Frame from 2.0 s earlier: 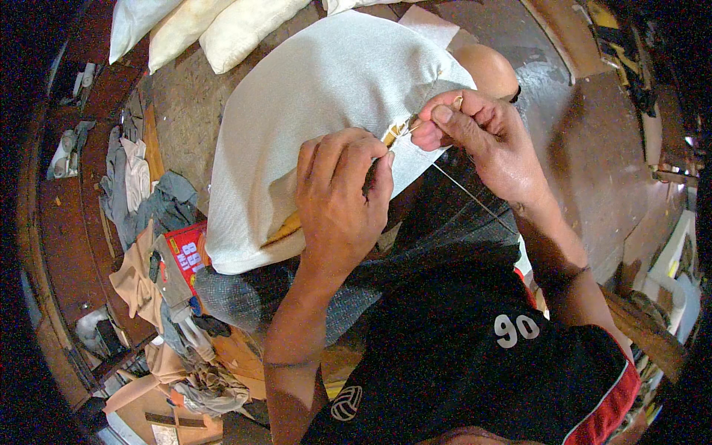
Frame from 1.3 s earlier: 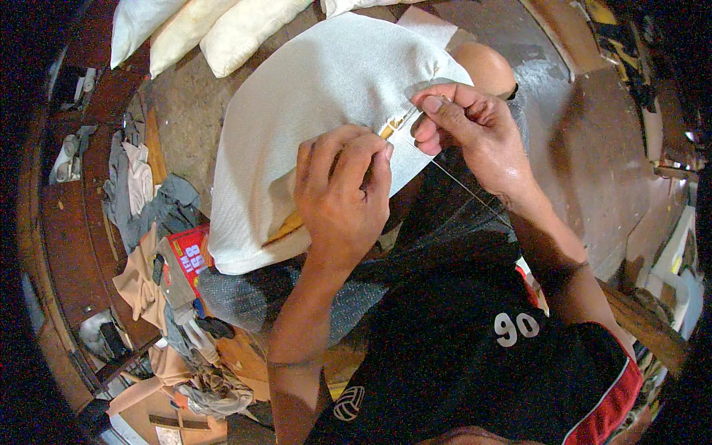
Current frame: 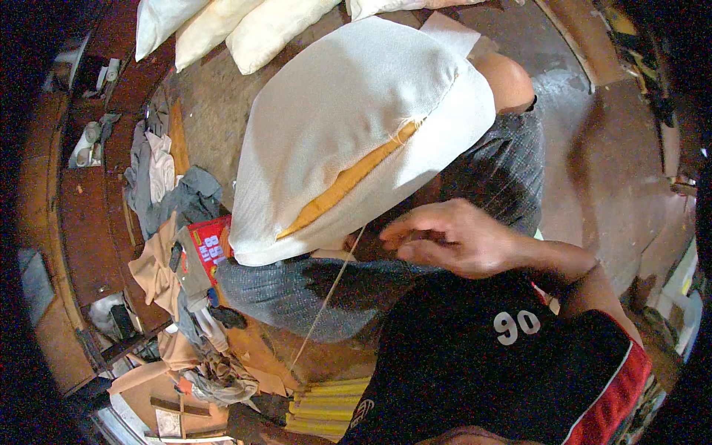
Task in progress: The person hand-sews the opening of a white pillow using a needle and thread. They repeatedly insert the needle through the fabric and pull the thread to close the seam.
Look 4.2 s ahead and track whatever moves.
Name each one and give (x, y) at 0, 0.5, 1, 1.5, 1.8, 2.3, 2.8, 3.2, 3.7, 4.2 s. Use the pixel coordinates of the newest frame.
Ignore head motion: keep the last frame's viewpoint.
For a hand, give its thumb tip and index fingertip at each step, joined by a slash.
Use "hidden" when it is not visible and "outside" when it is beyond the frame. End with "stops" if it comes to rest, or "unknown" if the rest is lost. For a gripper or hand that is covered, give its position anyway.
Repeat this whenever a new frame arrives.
white pillow with open seam: (350, 136) (350, 136) (350, 136) (350, 136) (341, 118) stops
sewing needle with thread: hidden hidden hidden (437, 202) (479, 156) (451, 131) (448, 130) (433, 135) (429, 138) (430, 142)
left hand: (273, 383)/(272, 384) (223, 368)/(222, 370) (369, 294)/(351, 289) (397, 226)/(383, 209) (376, 154)/(383, 131) (403, 170)/(390, 152) (390, 157)/(388, 150) (390, 146)/(384, 137) stops
right hand: (405, 254)/(390, 243) (404, 289)/(375, 287) (428, 317)/(403, 255) (471, 217)/(464, 205) (509, 152)/(497, 141) (478, 131)/(468, 121) (475, 132)/(461, 120) (455, 147)/(441, 137) (447, 153)/(435, 141) (447, 154)/(437, 143)

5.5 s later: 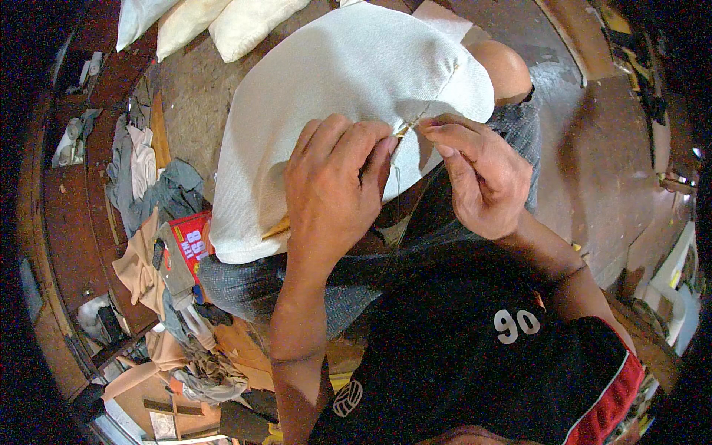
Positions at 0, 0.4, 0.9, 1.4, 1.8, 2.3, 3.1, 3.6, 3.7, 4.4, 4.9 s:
right hand: (443, 145)/(432, 132) (449, 136)/(435, 130) (451, 139)/(431, 127) (449, 126)/(431, 124) (452, 132)/(436, 124) (448, 138)/(434, 128) (441, 143)/(430, 130) (442, 136)/(427, 127) (445, 136)/(432, 129) (451, 118)/(432, 115) (446, 100)/(425, 109)

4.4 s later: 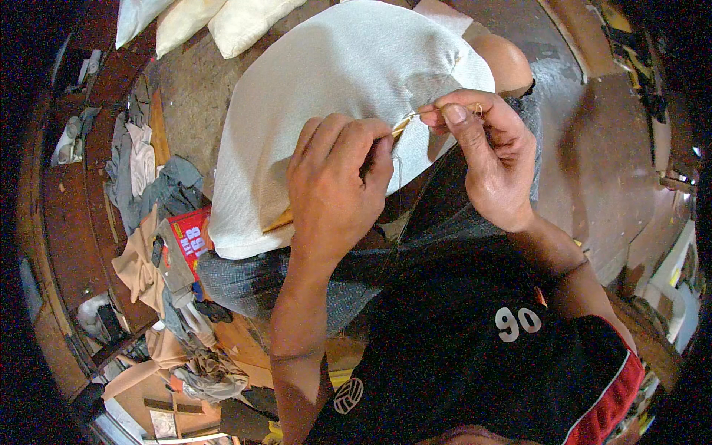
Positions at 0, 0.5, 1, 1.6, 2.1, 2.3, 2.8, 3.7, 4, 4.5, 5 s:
white pillow with open seam: (328, 105) (326, 102) (325, 99) (328, 99) (333, 98) (330, 100) (340, 116) stops
sewing needle with thread: (427, 111) (423, 108) (417, 112) (406, 114) (409, 108) (403, 111) hidden hidden hidden hidden (406, 232)
left hand: (382, 143)/(381, 133) (383, 142)/(378, 132) (390, 142)/(384, 127) (385, 135)/(378, 127) (369, 136)/(364, 113) (378, 135)/(376, 112) (268, 216)/(257, 208) (227, 370)/(229, 366) (252, 373)/(254, 370) (192, 346)/(190, 343) (380, 243)/(372, 243)
right hand: (454, 110)/(435, 107) (449, 92)/(428, 100) (438, 96)/(418, 108) (439, 92)/(426, 107) (445, 86)/(443, 68) (444, 90)/(443, 70) (439, 99)/(430, 84) (472, 157)/(463, 128) (396, 199)/(363, 192) (473, 206)/(466, 193) (435, 233)/(421, 219)

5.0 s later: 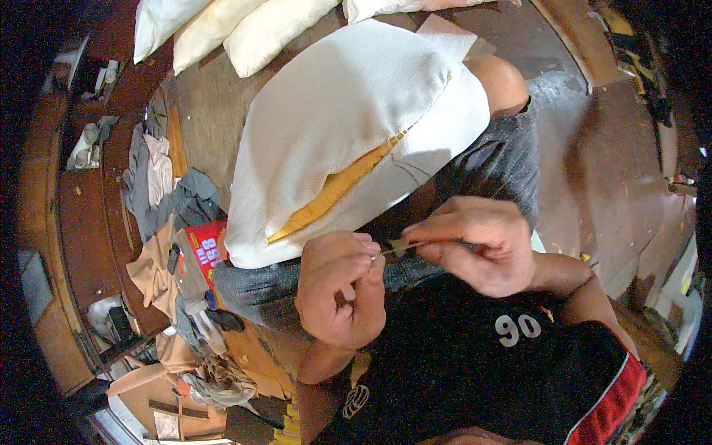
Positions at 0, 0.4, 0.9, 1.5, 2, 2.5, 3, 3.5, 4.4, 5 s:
white pillow with open seam: (347, 138) (347, 138) (339, 124) (337, 129) (331, 134) stops
sewing needle with thread: (398, 248) (422, 207) (449, 131) (421, 141) (419, 141) (421, 140) (419, 141) stops
left hand: (375, 257)/(366, 257) (401, 224)/(389, 212) (368, 166)/(371, 151) (379, 168)/(375, 159) (378, 170)/(375, 157) unknown
right hand: (427, 249)/(412, 237) (452, 206)/(434, 199) (465, 135)/(455, 122) (437, 153)/(429, 139) (439, 155)/(430, 144) (442, 151)/(433, 143) (442, 151)/(434, 144) (439, 153)/(432, 144) (434, 145)/(427, 139) (435, 151)/(426, 143)

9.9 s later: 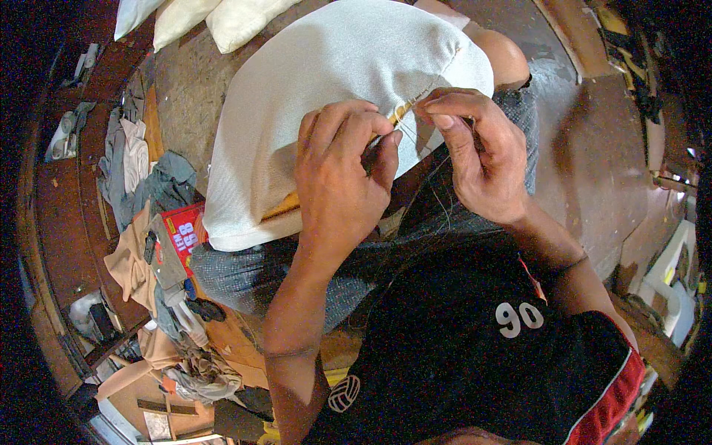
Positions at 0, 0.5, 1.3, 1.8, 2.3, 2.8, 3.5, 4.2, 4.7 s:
right hand: (440, 114)/(429, 105) (437, 106)/(429, 105) (438, 112)/(428, 111) (440, 114)/(428, 109) (442, 115)/(430, 111) (441, 116)/(429, 112) (441, 112)/(428, 110) (443, 99)/(426, 96) (445, 114)/(430, 109)

